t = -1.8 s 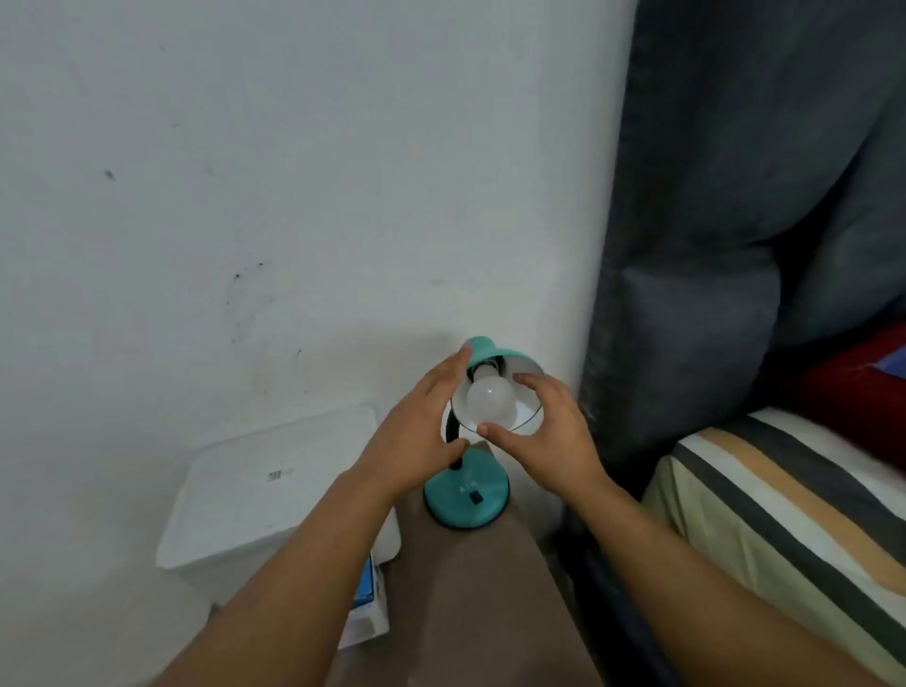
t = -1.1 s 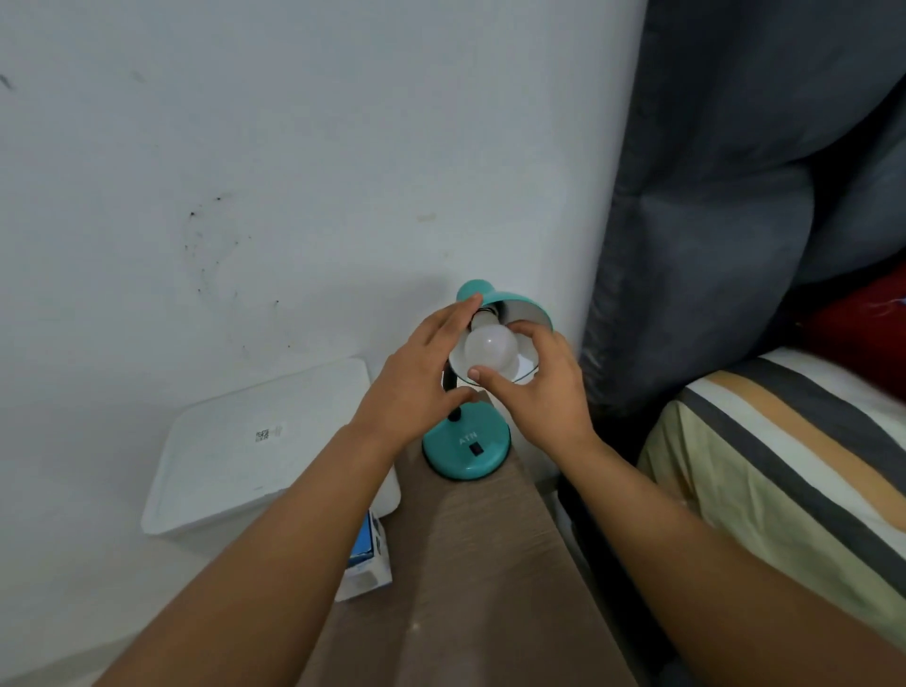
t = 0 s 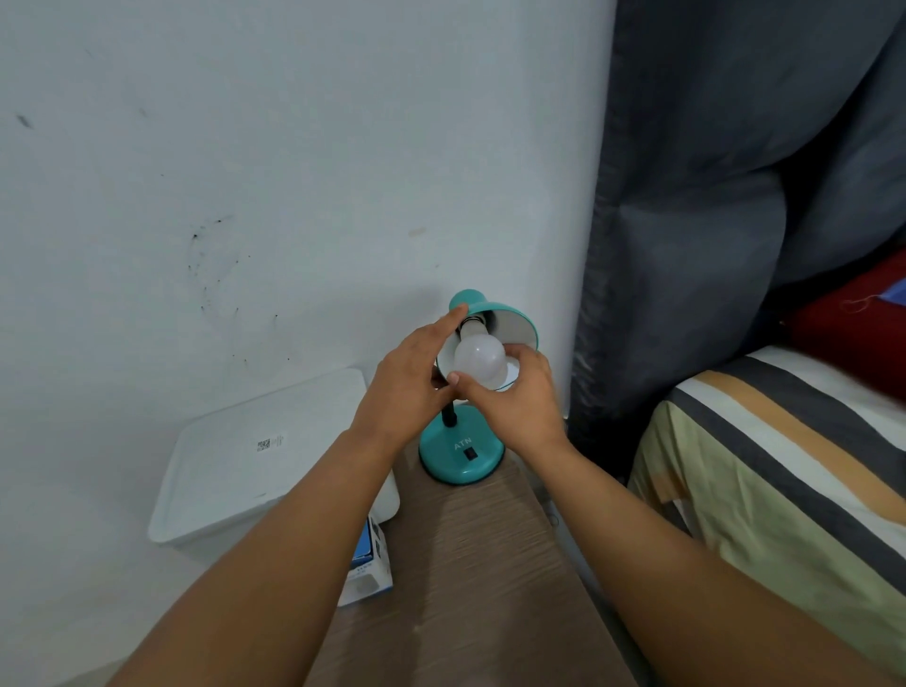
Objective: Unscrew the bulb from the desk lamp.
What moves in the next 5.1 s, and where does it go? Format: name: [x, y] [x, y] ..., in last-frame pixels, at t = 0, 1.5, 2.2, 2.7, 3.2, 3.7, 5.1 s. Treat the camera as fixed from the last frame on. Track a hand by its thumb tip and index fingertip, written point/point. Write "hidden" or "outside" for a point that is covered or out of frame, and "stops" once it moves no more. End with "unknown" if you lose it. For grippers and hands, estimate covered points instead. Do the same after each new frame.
right hand: [456, 372]/[500, 343] [455, 359]/[494, 352] [458, 370]/[506, 341] [457, 374]/[507, 332] [466, 380]/[503, 334] [463, 369]/[505, 335] [455, 351]/[491, 347]

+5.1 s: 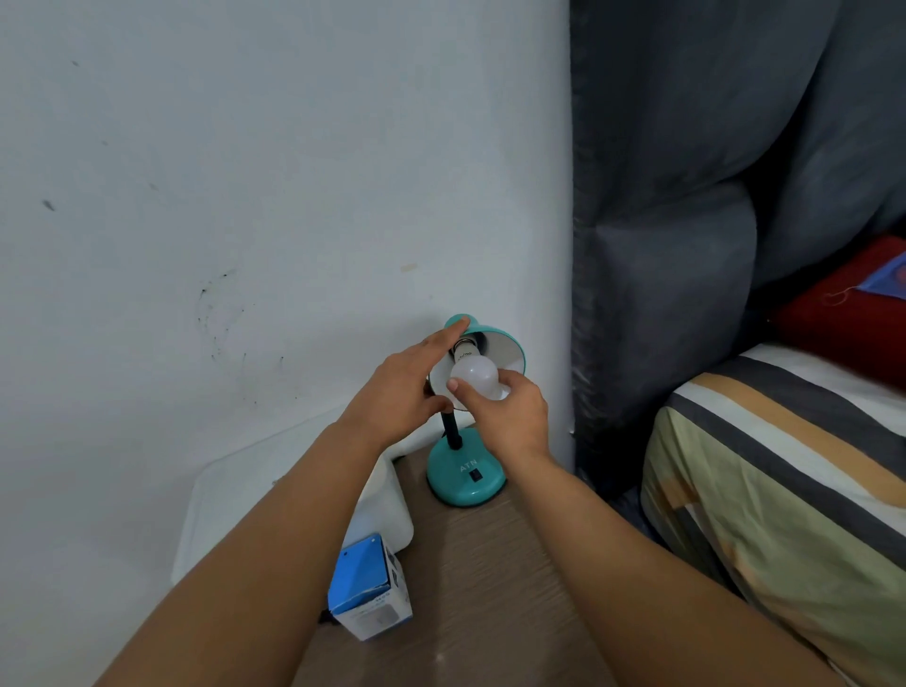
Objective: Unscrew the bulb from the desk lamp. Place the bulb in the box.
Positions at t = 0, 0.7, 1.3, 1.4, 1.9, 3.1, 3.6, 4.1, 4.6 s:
white light bulb: [474, 374] [478, 378] [474, 380] [475, 380] [477, 382] [477, 385] [485, 386] [507, 420] [526, 540]
left hand: [452, 404]/[467, 320] [457, 410]/[470, 325] [455, 407]/[465, 326] [454, 408]/[467, 326] [454, 410]/[469, 326] [456, 410]/[467, 332] [452, 416]/[465, 331] [463, 417]/[437, 331] [466, 587]/[441, 537]
right hand: [453, 376]/[488, 369] [454, 400]/[495, 361] [451, 389]/[490, 368] [455, 386]/[490, 371] [457, 390]/[489, 371] [450, 397]/[487, 381] [462, 404]/[502, 370] [496, 445]/[524, 407] [517, 568]/[535, 523]

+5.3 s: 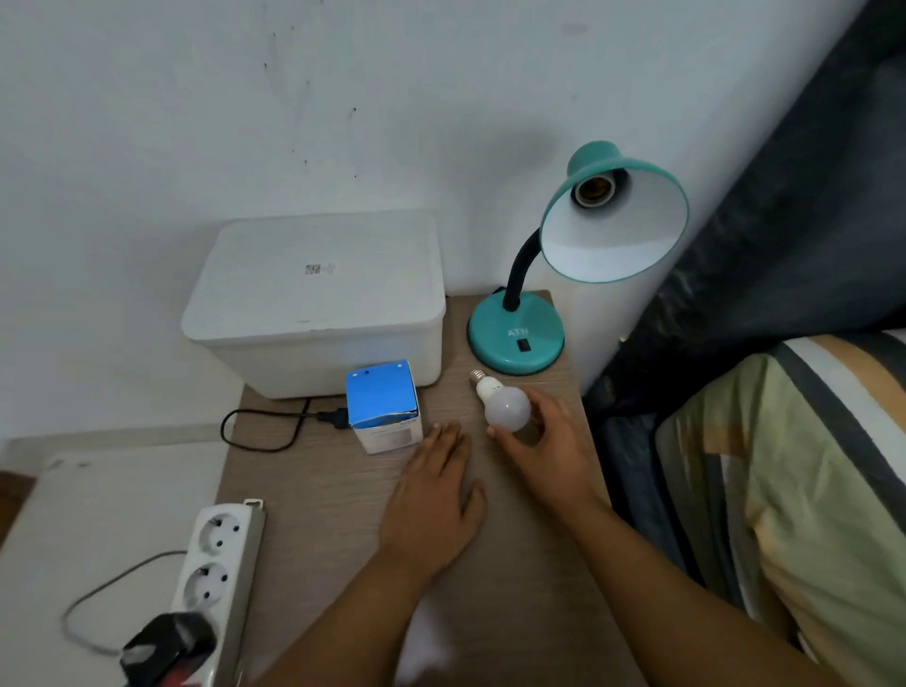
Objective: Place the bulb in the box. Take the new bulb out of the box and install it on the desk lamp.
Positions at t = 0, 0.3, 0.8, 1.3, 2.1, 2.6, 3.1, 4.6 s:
white light bulb: [503, 404] [500, 408] [492, 412] hidden hidden hidden hidden [470, 420]
white light bulb: hidden hidden hidden hidden [375, 401] [380, 397] [380, 390] [507, 421]
left hand: [481, 481]/[466, 432] [479, 482]/[465, 430] [421, 503]/[418, 460] [377, 434]/[355, 390] [375, 421]/[331, 356] [379, 418]/[334, 336] [379, 421]/[336, 337] [374, 408]/[363, 388]
right hand: [491, 427]/[519, 390] [483, 432]/[520, 389] [492, 428]/[520, 382] [402, 415]/[405, 380] [395, 355]/[402, 344] [361, 412]/[397, 370] [359, 392]/[395, 365] [505, 431]/[535, 378]

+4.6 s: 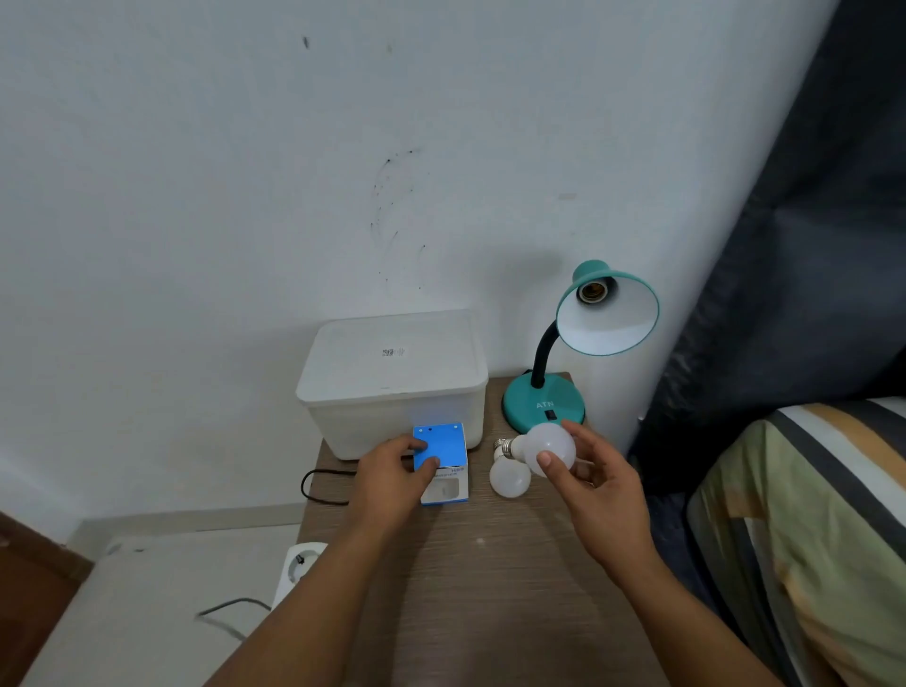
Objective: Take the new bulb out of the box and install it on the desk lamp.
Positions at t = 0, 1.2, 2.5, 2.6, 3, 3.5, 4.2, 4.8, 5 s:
white light bulb: [544, 449] [620, 319] [613, 313] stops
blue and white bulb carton: [442, 462] [467, 460] stops
left hand: [434, 456]/[424, 441] [571, 350]/[592, 257] [570, 332]/[605, 265] stops
right hand: [542, 459]/[562, 420] [597, 335]/[631, 306] [591, 326]/[634, 300] [585, 328]/[632, 293] [588, 324]/[630, 309] [590, 325]/[634, 297] [591, 327]/[625, 306] [580, 340]/[636, 301] [596, 326]/[626, 311]

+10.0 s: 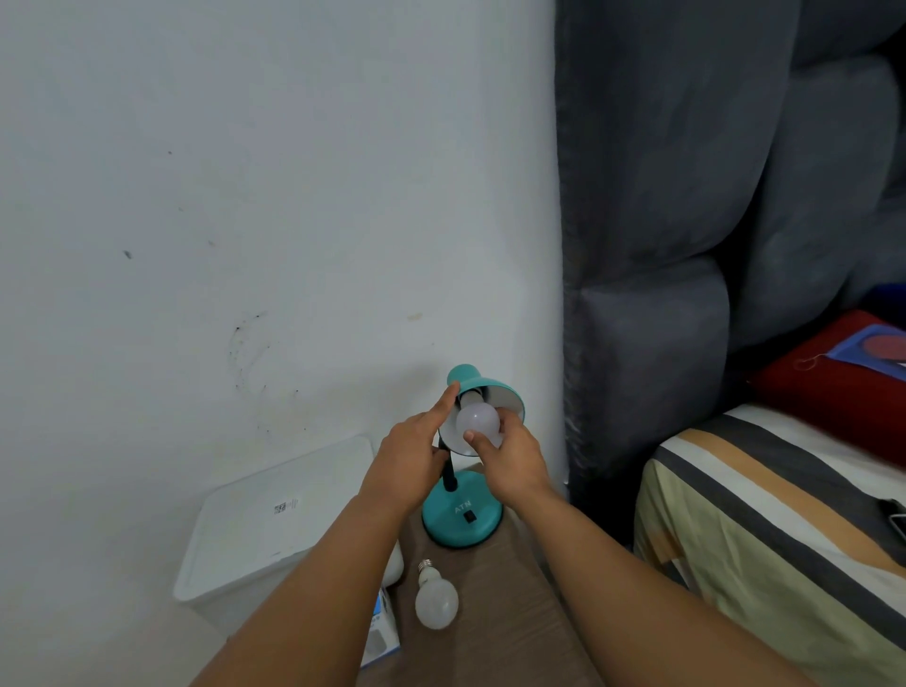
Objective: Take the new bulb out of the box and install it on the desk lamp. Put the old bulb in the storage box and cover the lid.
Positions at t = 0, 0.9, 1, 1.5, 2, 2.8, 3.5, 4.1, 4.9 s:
white storage box lid: [283, 509] [283, 509] [283, 509] [280, 509] [275, 497] outside outside outside outside
left hand: [439, 444]/[456, 377] [296, 529]/[281, 487] [254, 547]/[234, 508] [232, 583]/[187, 546] [220, 579]/[171, 537] outside outside outside [236, 580]/[209, 570]
right hand: [464, 428]/[481, 414] [401, 524]/[412, 482] [370, 536]/[393, 478] [325, 534]/[369, 462] [328, 525]/[362, 453] outside/[498, 631] outside outside [432, 625]/[435, 573]

